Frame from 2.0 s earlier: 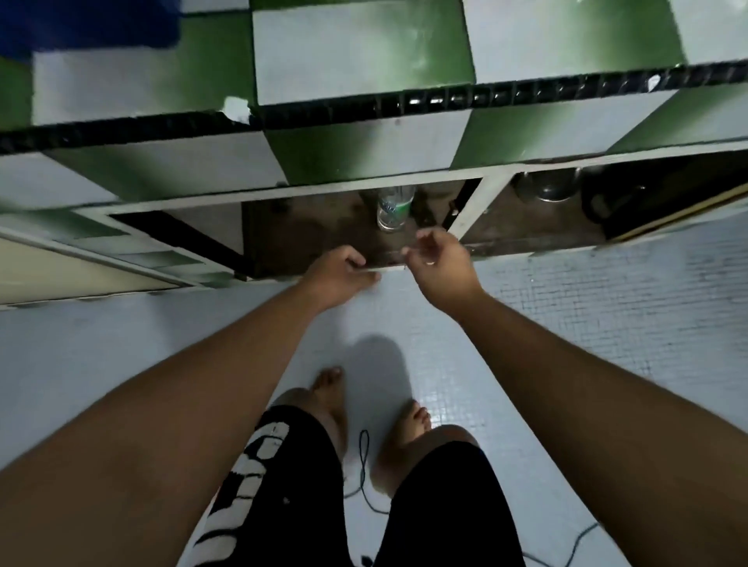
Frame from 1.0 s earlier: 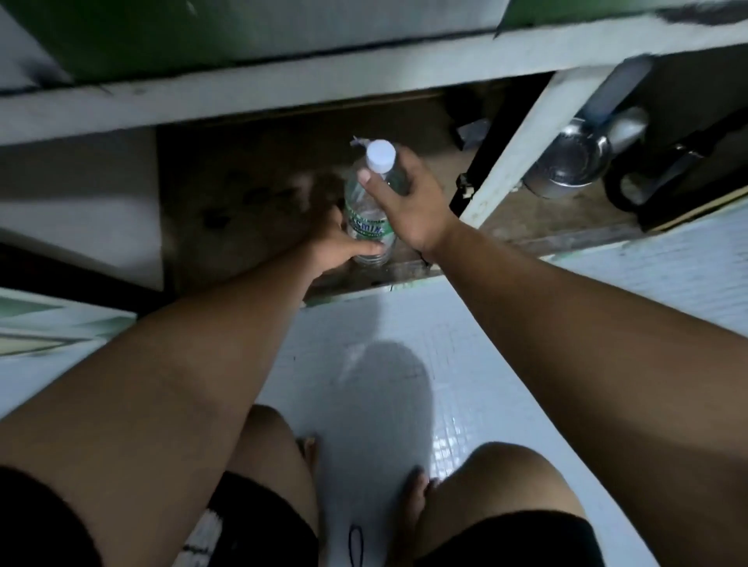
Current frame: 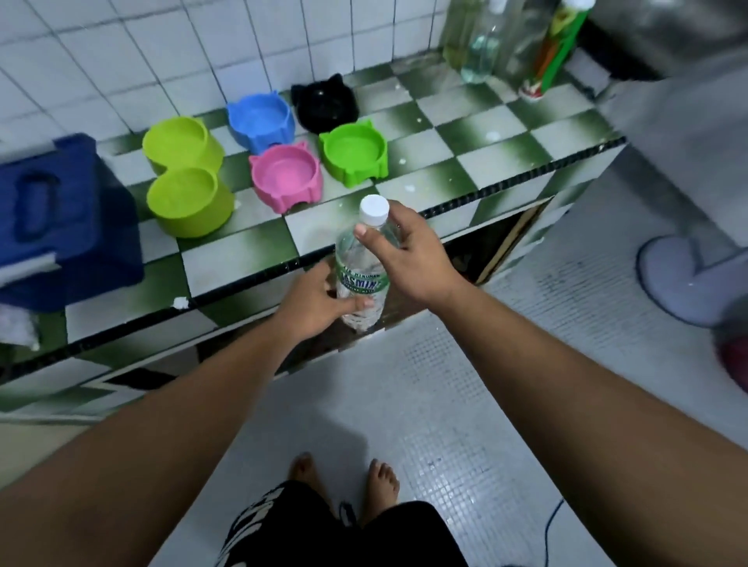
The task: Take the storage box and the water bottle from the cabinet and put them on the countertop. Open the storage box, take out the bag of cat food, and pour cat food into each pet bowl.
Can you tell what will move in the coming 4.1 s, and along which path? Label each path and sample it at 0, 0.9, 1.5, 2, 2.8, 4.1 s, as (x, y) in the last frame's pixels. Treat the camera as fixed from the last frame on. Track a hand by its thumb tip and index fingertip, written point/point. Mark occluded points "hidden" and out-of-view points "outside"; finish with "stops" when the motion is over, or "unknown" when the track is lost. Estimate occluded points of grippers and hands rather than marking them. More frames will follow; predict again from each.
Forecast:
clear water bottle with green label: (363, 275) (463, 45) (499, 15) outside hidden hidden
white bottle cap: (374, 209) outside outside outside hidden hidden
blue storage box lid with black handle: (41, 210) (41, 210) (41, 210) (41, 210) (41, 210) (74, 230)
left hand: (377, 304)/(360, 263) (466, 92)/(448, 79) (495, 66)/(473, 47) (453, 80)/(431, 68) (118, 162)/(106, 155) (32, 288)/(9, 275)
right hand: (357, 224)/(360, 219) outside outside (443, 31)/(463, 10) (138, 150)/(142, 140) (34, 154)/(22, 150)

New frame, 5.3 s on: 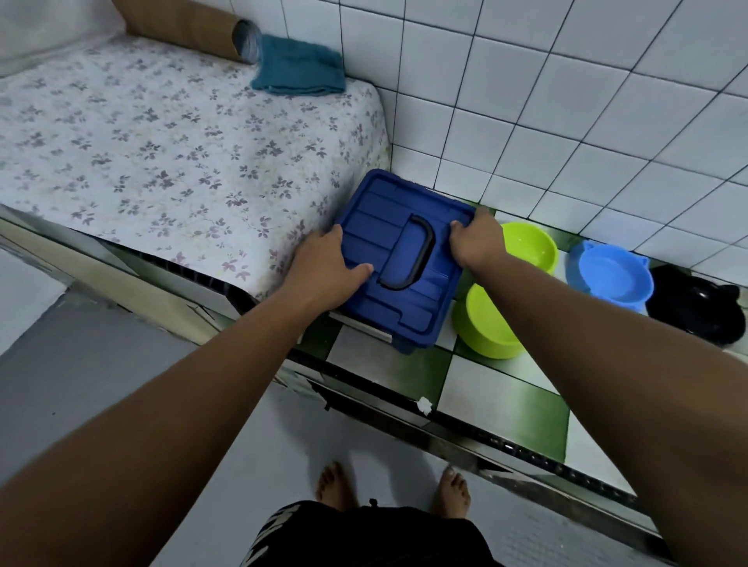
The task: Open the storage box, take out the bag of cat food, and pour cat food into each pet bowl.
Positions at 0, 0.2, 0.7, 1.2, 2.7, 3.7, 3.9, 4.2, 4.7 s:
blue storage box lid with black handle: (399, 254) (405, 233) (297, 149) (233, 164) (227, 161) stops
light blue cat food bag: hidden hidden (382, 267) (382, 267) (385, 262) (400, 208) (428, 172) (558, 157) outside
left hand: (372, 263)/(336, 223) (375, 243)/(335, 200) (261, 158)/(228, 120) (204, 163)/(183, 156) (354, 231)/(352, 239) (361, 148)/(356, 169) (363, 112)/(378, 130) (512, 203)/(492, 175) (727, 282)/(692, 251)
right hand: (457, 219)/(471, 220) (469, 192)/(484, 191) (343, 118)/(384, 104) (267, 139)/(302, 131) (420, 286)/(412, 273) (447, 191)/(454, 195) (483, 140)/(497, 149) (642, 110)/(654, 98) outside

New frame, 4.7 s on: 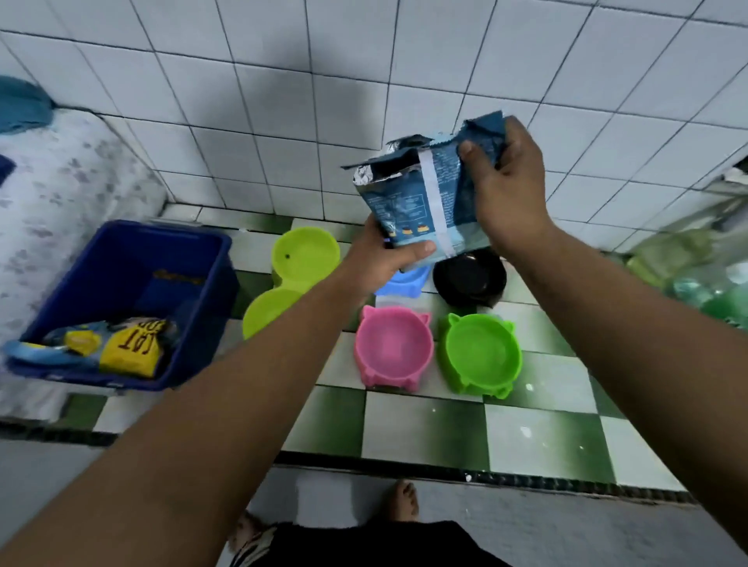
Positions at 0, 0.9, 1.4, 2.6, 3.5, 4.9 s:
light blue cat food bag: (430, 196) (475, 237) (473, 237) (468, 235) (465, 237) (554, 245)
left hand: (429, 251)/(413, 227) (516, 252)/(488, 253) (516, 248)/(492, 255) (486, 247)/(483, 260) (480, 244)/(486, 258) (572, 269)/(560, 274)
right hand: (466, 144)/(471, 148) (473, 185)/(483, 188) (460, 187)/(470, 188) (446, 185)/(457, 183) (438, 190)/(445, 186) (540, 193)/(551, 190)

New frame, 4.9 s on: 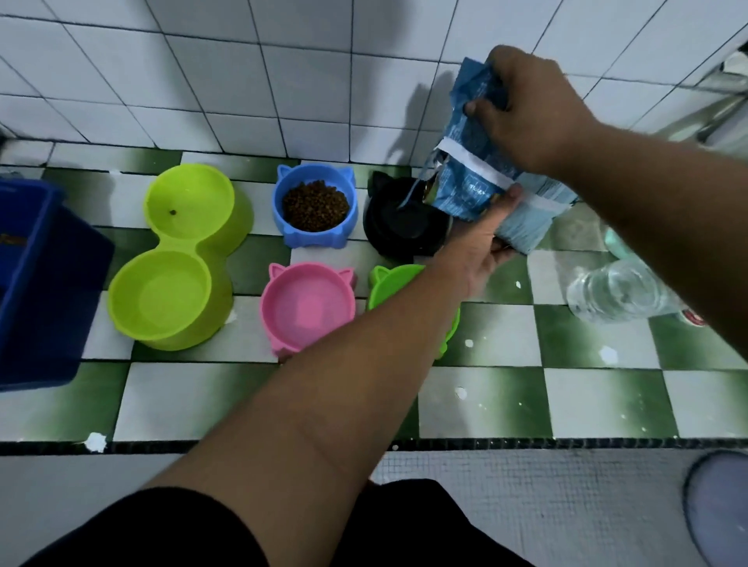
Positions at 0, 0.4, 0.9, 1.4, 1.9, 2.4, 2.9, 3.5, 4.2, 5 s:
light blue cat food bag: (497, 173) (491, 191) (488, 187) (515, 179) (509, 186) (404, 292) (368, 298) (376, 301) (417, 294) (502, 310)
left hand: (519, 204)/(507, 210) (540, 187)/(518, 205) (512, 203)/(512, 214) (558, 197)/(515, 207) (568, 221)/(496, 195) (442, 330)/(430, 294) (405, 305)/(414, 314) (412, 308)/(418, 315) (457, 322)/(415, 290) (547, 321)/(535, 320)
right hand: (472, 98)/(489, 93) (450, 130)/(460, 122) (443, 126)/(453, 115) (516, 108)/(519, 96) (529, 100)/(538, 86) (359, 212)/(377, 199) (294, 248)/(308, 227) (304, 249)/(307, 223) (390, 221)/(396, 204) (447, 261)/(447, 240)

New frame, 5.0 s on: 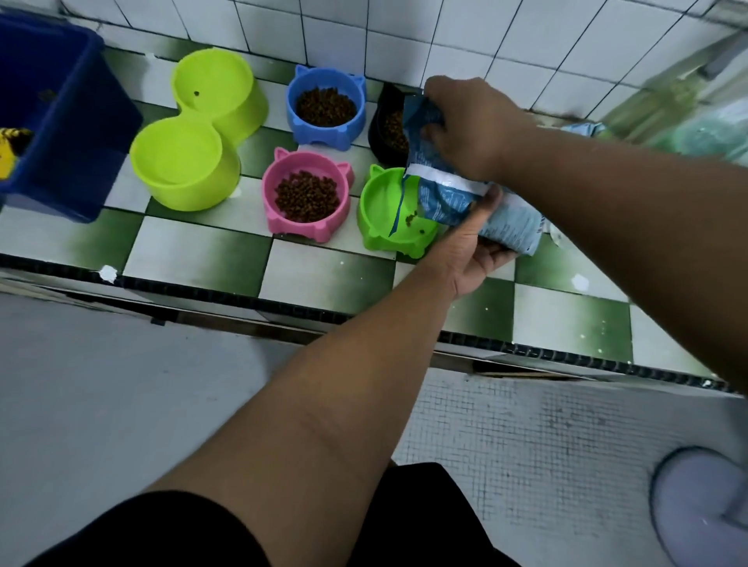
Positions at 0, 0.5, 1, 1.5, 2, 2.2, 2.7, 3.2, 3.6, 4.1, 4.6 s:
light blue cat food bag: (473, 187) (469, 191) (476, 190) (501, 198) (519, 204) (508, 181) (413, 145) outside outside outside outside
left hand: (510, 196)/(507, 213) (495, 204)/(502, 218) (505, 197)/(504, 215) (504, 214)/(474, 208) (442, 159)/(448, 156) (432, 138)/(432, 145) (338, 96)/(342, 110) outside outside outside outside
right hand: (427, 126)/(431, 110) (421, 131)/(419, 111) (426, 123)/(427, 105) (517, 127)/(528, 129) (578, 147)/(587, 142) (578, 129)/(589, 121) (490, 82)/(501, 84) outside outside outside (13, 132)/outside

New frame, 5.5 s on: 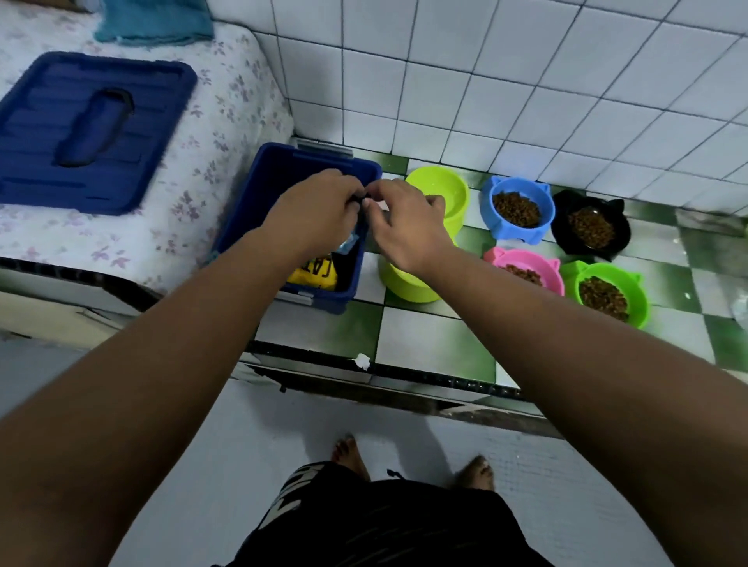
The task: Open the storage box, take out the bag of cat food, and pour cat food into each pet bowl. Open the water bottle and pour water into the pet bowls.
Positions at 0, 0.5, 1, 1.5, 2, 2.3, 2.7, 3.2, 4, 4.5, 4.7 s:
clear water bottle with green label: (742, 304) (742, 304) (742, 304) outside outside outside outside outside outside outside (716, 175)
left hand: (356, 200)/(361, 197) (539, 243)/(536, 228) outside outside outside outside outside outside outside outside outside
right hand: (370, 199)/(365, 198) (567, 229)/(553, 226) outside outside outside outside outside outside outside outside (727, 262)/outside

